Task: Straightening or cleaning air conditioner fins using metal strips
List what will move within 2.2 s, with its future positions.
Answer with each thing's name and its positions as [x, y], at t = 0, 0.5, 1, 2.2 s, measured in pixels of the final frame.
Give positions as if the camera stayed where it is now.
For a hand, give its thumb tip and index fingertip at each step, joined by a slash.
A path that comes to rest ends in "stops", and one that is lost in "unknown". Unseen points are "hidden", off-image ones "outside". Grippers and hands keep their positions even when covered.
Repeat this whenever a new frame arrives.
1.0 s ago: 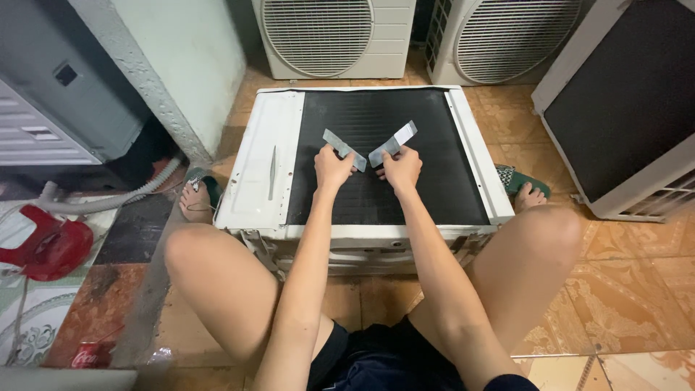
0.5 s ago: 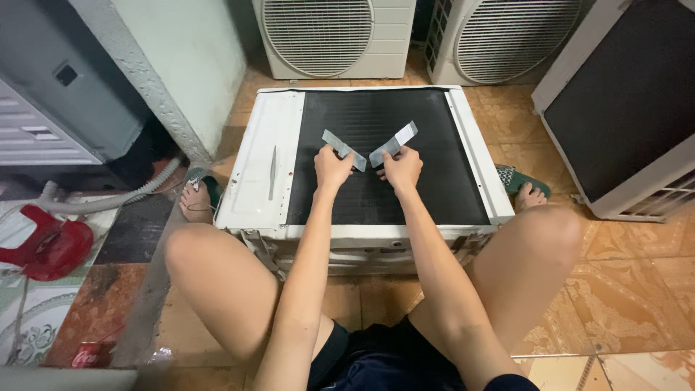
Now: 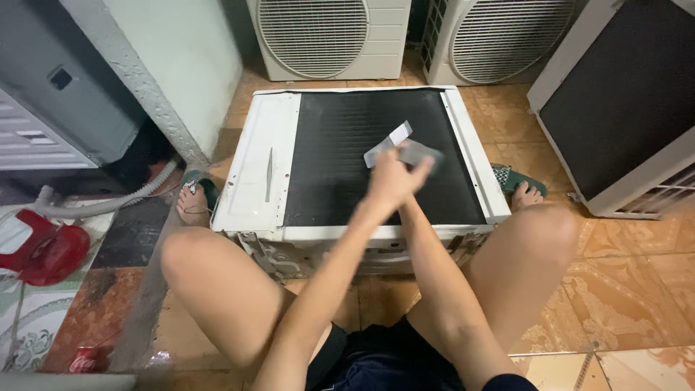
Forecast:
grey metal strip: [420, 155] [480, 220] [483, 232] [340, 137]
left hand: [433, 160]/[414, 145] [483, 230]/[489, 218] [487, 247]/[485, 225] [347, 127]/[348, 132]
right hand: [382, 156]/[384, 157] [377, 152]/[384, 152] [375, 155]/[384, 153] [383, 141]/[392, 142]

